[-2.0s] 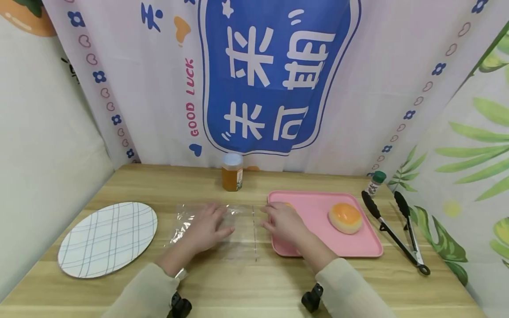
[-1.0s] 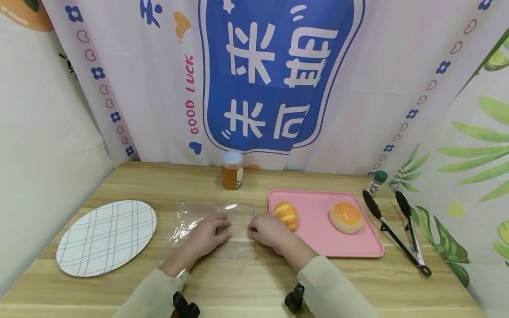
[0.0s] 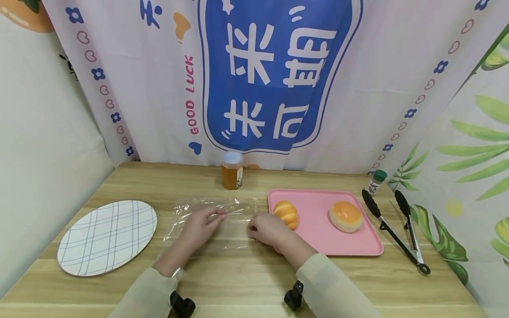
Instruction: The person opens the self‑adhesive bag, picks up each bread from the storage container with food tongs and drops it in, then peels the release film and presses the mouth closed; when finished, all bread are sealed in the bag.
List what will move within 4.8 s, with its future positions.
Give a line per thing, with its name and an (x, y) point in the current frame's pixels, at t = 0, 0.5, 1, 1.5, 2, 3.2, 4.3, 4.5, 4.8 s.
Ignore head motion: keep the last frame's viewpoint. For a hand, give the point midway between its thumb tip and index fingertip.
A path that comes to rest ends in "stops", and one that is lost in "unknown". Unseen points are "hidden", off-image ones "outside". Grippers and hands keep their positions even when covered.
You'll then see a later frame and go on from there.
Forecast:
black and steel food tongs: (400, 232) (400, 232) (400, 232) (400, 232) (395, 225) (382, 235) (368, 234) (356, 230) (331, 227)
round bun: (345, 216) (345, 216) (345, 216) (345, 216) (345, 216) (345, 216) (336, 213) (322, 210) (292, 213)
right hand: (242, 233) (242, 233) (256, 218) (343, 204) (391, 217) (376, 234) (362, 234) (349, 229) (325, 228)

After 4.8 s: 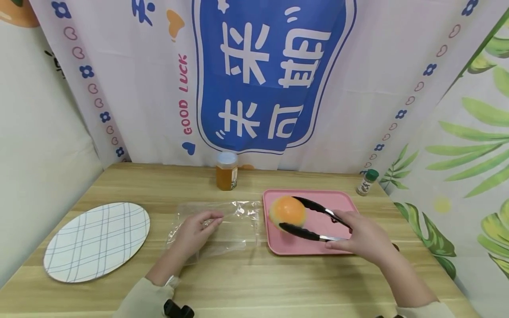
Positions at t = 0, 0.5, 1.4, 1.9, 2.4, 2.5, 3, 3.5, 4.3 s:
black and steel food tongs: (328, 226) (301, 230) (266, 233) (259, 235) (263, 235) (263, 235) (252, 238) (250, 239) (245, 239)
round bun: (288, 213) (262, 229) (229, 234) (226, 233) (226, 232) (228, 233) hidden hidden (192, 229)
left hand: (216, 217) (217, 220) (219, 222) (224, 221) (221, 222) (222, 223) (227, 228) (222, 227) (227, 228)
right hand: (321, 227) (295, 231) (258, 232) (254, 235) (254, 235) (254, 234) (243, 237) (244, 239) (237, 238)

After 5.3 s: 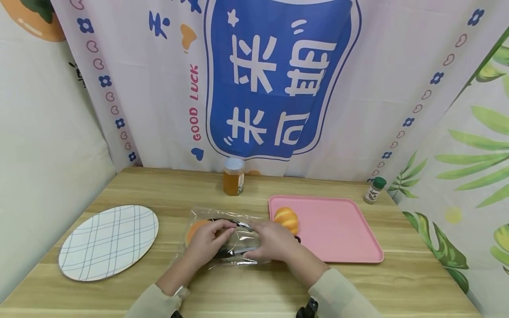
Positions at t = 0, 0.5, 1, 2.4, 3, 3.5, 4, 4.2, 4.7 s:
black and steel food tongs: (247, 239) (271, 235) (306, 230) (321, 240) (296, 242) (279, 241) (267, 242) (269, 241) (295, 236)
striped croissant: (286, 220) (286, 220) (286, 220) (276, 230) (254, 239) (238, 236) (230, 237) stops
right hand: (238, 237) (263, 234) (298, 230) (316, 242) (290, 240) (273, 240) (264, 243) (266, 242) (289, 237)

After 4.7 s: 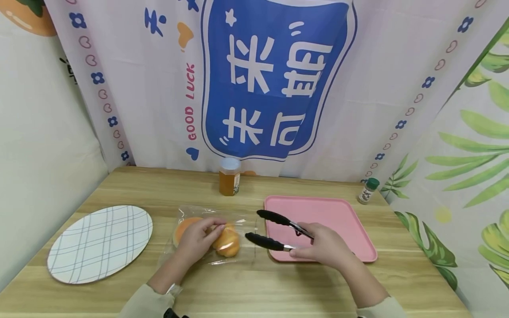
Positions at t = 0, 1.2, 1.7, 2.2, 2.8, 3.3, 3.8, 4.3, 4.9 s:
black and steel food tongs: (292, 237) (396, 233) (396, 234) (400, 243) stops
round bun: (184, 231) (184, 231) (184, 231) (184, 231) (184, 231) (183, 234) (182, 240) (198, 250) (202, 244)
left hand: (219, 226) (220, 226) (220, 226) (221, 225) (221, 222) (219, 219) (221, 221) (220, 202) (228, 209)
right hand: (285, 237) (392, 229) (390, 231) (374, 219) (283, 227) (243, 252) (234, 245) (236, 250) (236, 249)

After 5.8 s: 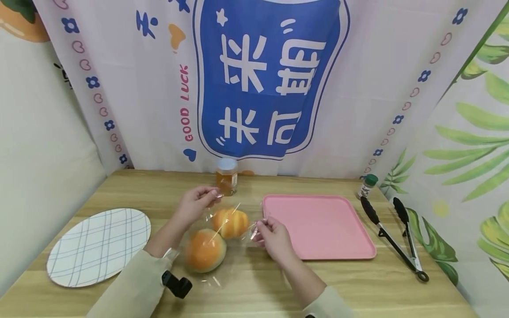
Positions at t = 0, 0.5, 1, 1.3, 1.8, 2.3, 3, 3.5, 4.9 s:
clear self-adhesive plastic bag: (216, 240) (236, 218) (237, 217) (237, 218) (240, 221) (240, 222) (243, 226) (245, 227) (242, 223)
round bun: (205, 250) (231, 238) (235, 237) stops
striped croissant: (231, 223) (240, 212) (240, 215) (240, 217) (243, 220) (245, 221) (237, 222) (237, 223) (245, 219)
left hand: (211, 191) (206, 192) (202, 194) (200, 197) (201, 201) (203, 199) (212, 201) (214, 202) (204, 197)
right hand: (249, 224) (261, 204) (263, 198) (265, 198) (271, 201) (260, 191) (211, 198) (214, 198) (274, 184)

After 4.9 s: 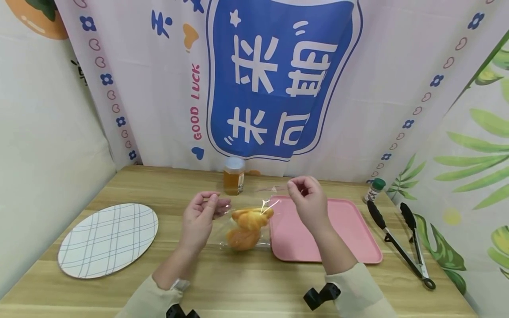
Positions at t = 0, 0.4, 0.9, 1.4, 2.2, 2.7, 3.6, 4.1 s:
thin clear release film strip: (270, 188) (292, 187) (312, 188) (326, 190) (340, 229) (353, 264) (353, 279) (353, 279)
right hand: (281, 184) (312, 184) (338, 186) (362, 189) (362, 217) (372, 260) (391, 273) (321, 212)

